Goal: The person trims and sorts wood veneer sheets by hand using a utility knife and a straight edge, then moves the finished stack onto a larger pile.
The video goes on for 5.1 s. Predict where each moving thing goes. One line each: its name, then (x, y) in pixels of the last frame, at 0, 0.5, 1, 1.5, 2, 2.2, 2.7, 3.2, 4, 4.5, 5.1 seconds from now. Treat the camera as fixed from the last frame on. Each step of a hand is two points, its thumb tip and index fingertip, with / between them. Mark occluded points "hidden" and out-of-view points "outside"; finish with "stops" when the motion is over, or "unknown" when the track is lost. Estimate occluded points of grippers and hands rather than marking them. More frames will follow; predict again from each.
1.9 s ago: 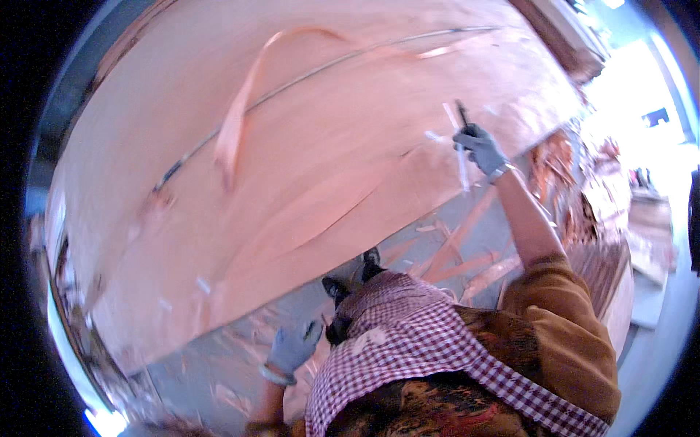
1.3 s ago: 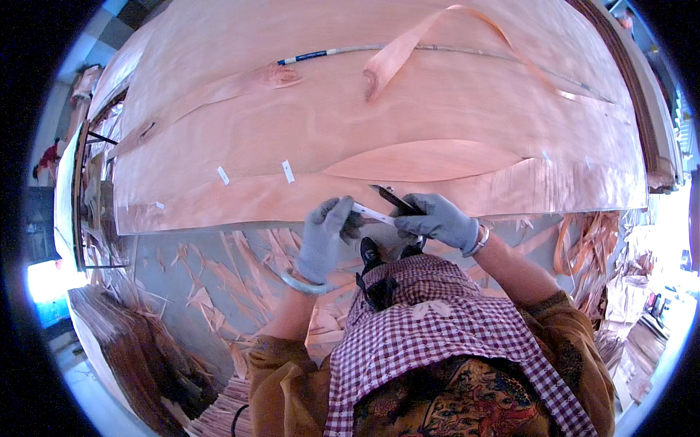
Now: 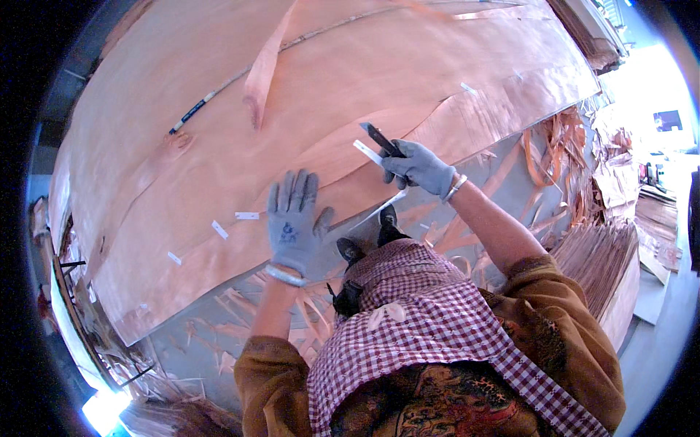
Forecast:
black utility knife: (383, 141) (386, 147) (384, 152) (462, 107) (448, 94) (446, 96) (457, 122) (381, 106) (438, 107) (366, 145) (301, 158)
white tape strip: (372, 154) (376, 161) (414, 137) (450, 114) (438, 106) (443, 111) (446, 130) (426, 157) (446, 160) (359, 159) (348, 198)
left hand: (322, 210)/(308, 181) (337, 202)/(333, 175) (373, 188)/(373, 162) (388, 175)/(389, 151) (421, 138)/(424, 118) (430, 125)/(435, 105) (435, 124)/(438, 109) (377, 139)/(373, 118) (429, 128)/(432, 112) (329, 162)/(331, 141) (303, 191)/(292, 172)
right hand: (383, 163)/(383, 164) (391, 169)/(391, 165) (385, 169)/(396, 165) (459, 127)/(456, 129) (448, 111)/(444, 110) (445, 113)/(445, 113) (456, 134)/(456, 140) (387, 125)/(391, 125) (439, 122)/(446, 126) (372, 161)/(373, 163) (307, 178)/(319, 177)

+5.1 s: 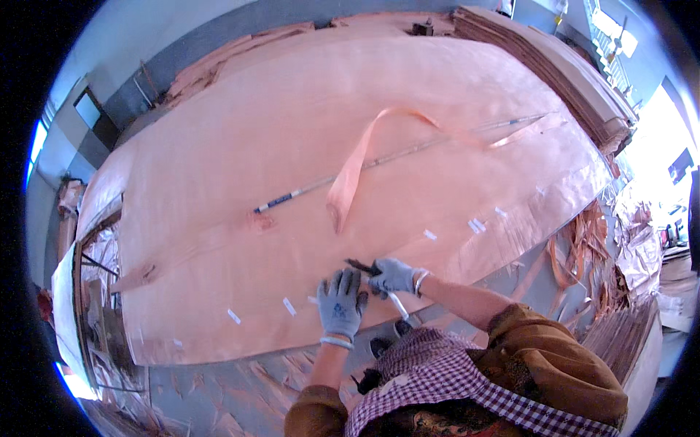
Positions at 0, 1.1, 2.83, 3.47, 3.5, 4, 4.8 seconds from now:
black utility knife: (363, 268) (221, 433) (127, 300) (135, 312) (137, 312) (127, 304) (101, 273)
white tape strip: (398, 305) outside (124, 302) hidden hidden hidden hidden
long blue pole: (383, 160) (383, 160) (383, 160) (137, 267) (139, 266) (134, 254) (113, 236)
left hand: (363, 294)/(355, 277) outside (114, 327)/(117, 324) (118, 277)/(121, 277) (119, 273)/(122, 273) (121, 216)/(125, 214) (167, 130)/(168, 125)
right hand: (367, 284)/(375, 285) outside/(232, 435) (124, 299)/(125, 299) (135, 305)/(138, 303) (136, 306)/(140, 305) (127, 298)/(130, 302) (103, 267)/(105, 270)

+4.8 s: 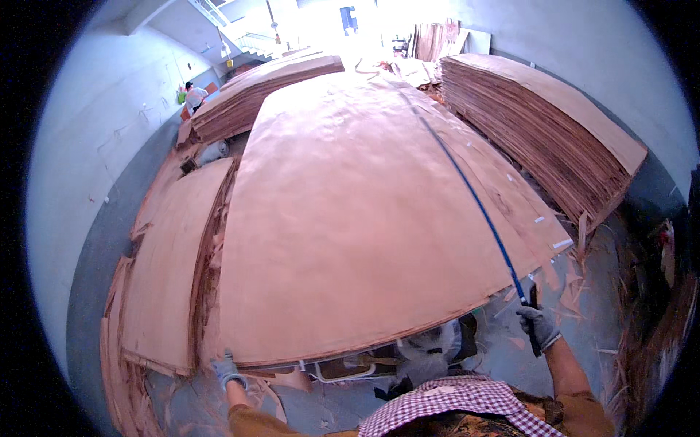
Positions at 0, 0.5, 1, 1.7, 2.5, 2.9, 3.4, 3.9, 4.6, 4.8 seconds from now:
black utility knife: (533, 298) (528, 334) (516, 348) (458, 392) (473, 383) (538, 352) (592, 294) (638, 211) (655, 158) (650, 152)
long blue pole: (472, 191) (513, 215) (490, 212) (332, 324) (427, 349) (520, 343) (579, 287) (629, 203) (659, 176) (655, 168)
curled veneer strip: (377, 72) (459, 68) hidden hidden hidden hidden hidden hidden hidden hidden
large taped veneer sheet: (366, 202) (364, 193) (400, 192) (388, 200) (408, 210) (429, 209) (470, 200) (534, 153) (572, 135) (573, 134)
left hand: (226, 351)/(215, 356) (227, 332)/(223, 336) (337, 278)/(331, 275) (311, 277)/(305, 279) (298, 236)/(307, 230) (394, 337)/(402, 329) (509, 288)/(507, 282) (597, 237)/(597, 239) (584, 185)/(583, 186) (590, 175)/(588, 173)
right hand: (523, 306)/(523, 310) (517, 342)/(517, 347) (498, 361)/(502, 364) (449, 402)/(449, 396) (462, 394)/(461, 393) (532, 369)/(527, 366) (592, 305)/(584, 309) (638, 215)/(633, 221) (654, 162)/(653, 166) (649, 156)/(647, 158)

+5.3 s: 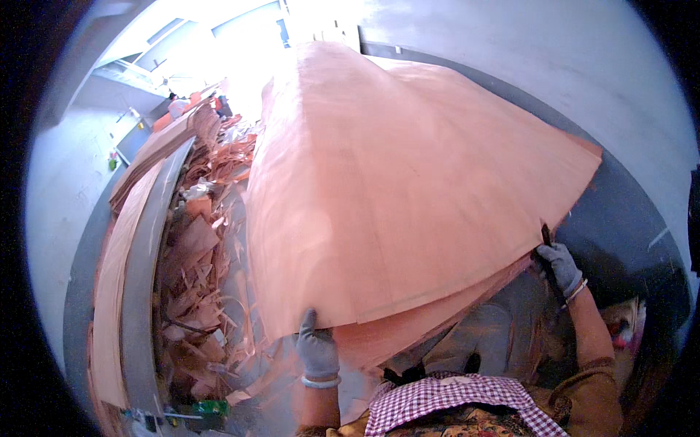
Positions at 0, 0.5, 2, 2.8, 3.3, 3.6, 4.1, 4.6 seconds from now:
black utility knife: (546, 237) (571, 211) (573, 172) (563, 184) (575, 247) (555, 213) (572, 190) (577, 179)
long blue pole: (555, 286) hidden hidden hidden (558, 231) (560, 219) (562, 199) (553, 181)
large taped veneer sheet: (394, 186) (454, 164) (423, 211) (458, 202) (467, 154) (448, 156) stops
left hand: (310, 315)/(311, 305) (314, 343)/(316, 327) (354, 344)/(354, 346) (328, 352)/(328, 354) (425, 275)/(414, 272) (432, 276)/(421, 262) (430, 277)/(419, 263) (425, 281)/(416, 267)
right hand: (540, 250)/(535, 261) (571, 221)/(567, 220) (572, 188)/(564, 170) (562, 198)/(554, 185) (572, 251)/(572, 247) (557, 224)/(560, 223) (570, 202)/(573, 207) (576, 190)/(576, 191)

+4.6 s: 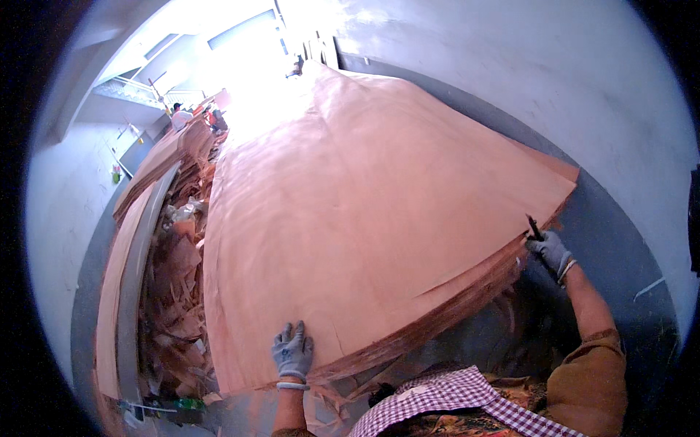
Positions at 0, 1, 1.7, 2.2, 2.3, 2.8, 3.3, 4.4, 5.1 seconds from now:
black utility knife: (535, 228) (534, 237) (524, 229) (545, 272) (545, 274) (405, 322) (374, 320) (193, 333) (143, 424)
long blue pole: (488, 237) (475, 191) (475, 191) (476, 204) (461, 208) (333, 289) (288, 288) (168, 307) (112, 374)
large taped veneer sheet: (355, 202) (317, 143) stops
left hand: (307, 340)/(300, 325) (379, 353)/(372, 321) (391, 341)/(386, 314) (402, 355)/(404, 330) (376, 380)/(375, 358) (250, 391)/(255, 394) (255, 389)/(262, 391) outside outside
right hand: (530, 244)/(532, 245) (524, 242)/(520, 252) (521, 233)/(524, 240) (544, 271)/(544, 276) (538, 284)/(539, 283) (403, 334)/(399, 330) (359, 329)/(362, 332) (197, 343)/(203, 346) (144, 427)/(146, 429)

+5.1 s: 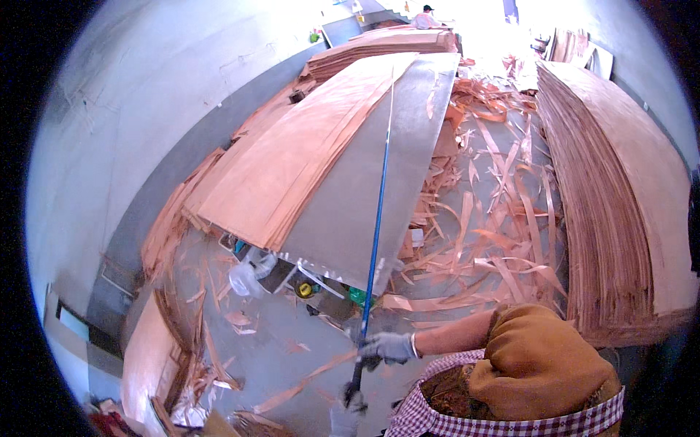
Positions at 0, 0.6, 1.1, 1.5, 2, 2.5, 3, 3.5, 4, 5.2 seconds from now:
black utility knife: (364, 341) (325, 277) (259, 254) (277, 227) (264, 206) (204, 182) (238, 218) (231, 217) (233, 229) (189, 179)
long blue pole: (378, 224) (335, 236) (280, 230) (261, 200) (238, 178) (229, 244) (221, 242) (220, 250) (222, 254) (191, 218)
plain veneer sheet: (295, 147) (295, 147) (295, 147) (295, 147) (298, 171) (284, 164) (274, 172) (274, 173) (283, 170) (262, 155)
left hand: (357, 395)/(357, 392) (257, 372)/(253, 364) (220, 332)/(218, 332) (211, 280)/(210, 281) (213, 255)/(211, 259) (225, 261)/(225, 264) (218, 251)/(224, 255) (207, 230)/(210, 234) (221, 224)/(220, 225) (187, 218)/(191, 218)
right hand: (361, 347)/(362, 352) (315, 282)/(314, 285) (252, 259)/(251, 261) (267, 234)/(274, 237) (256, 213)/(265, 210) (204, 189)/(209, 187) (233, 218)/(236, 223) (222, 220)/(226, 221) (225, 230)/(231, 232) (182, 185)/(186, 189)

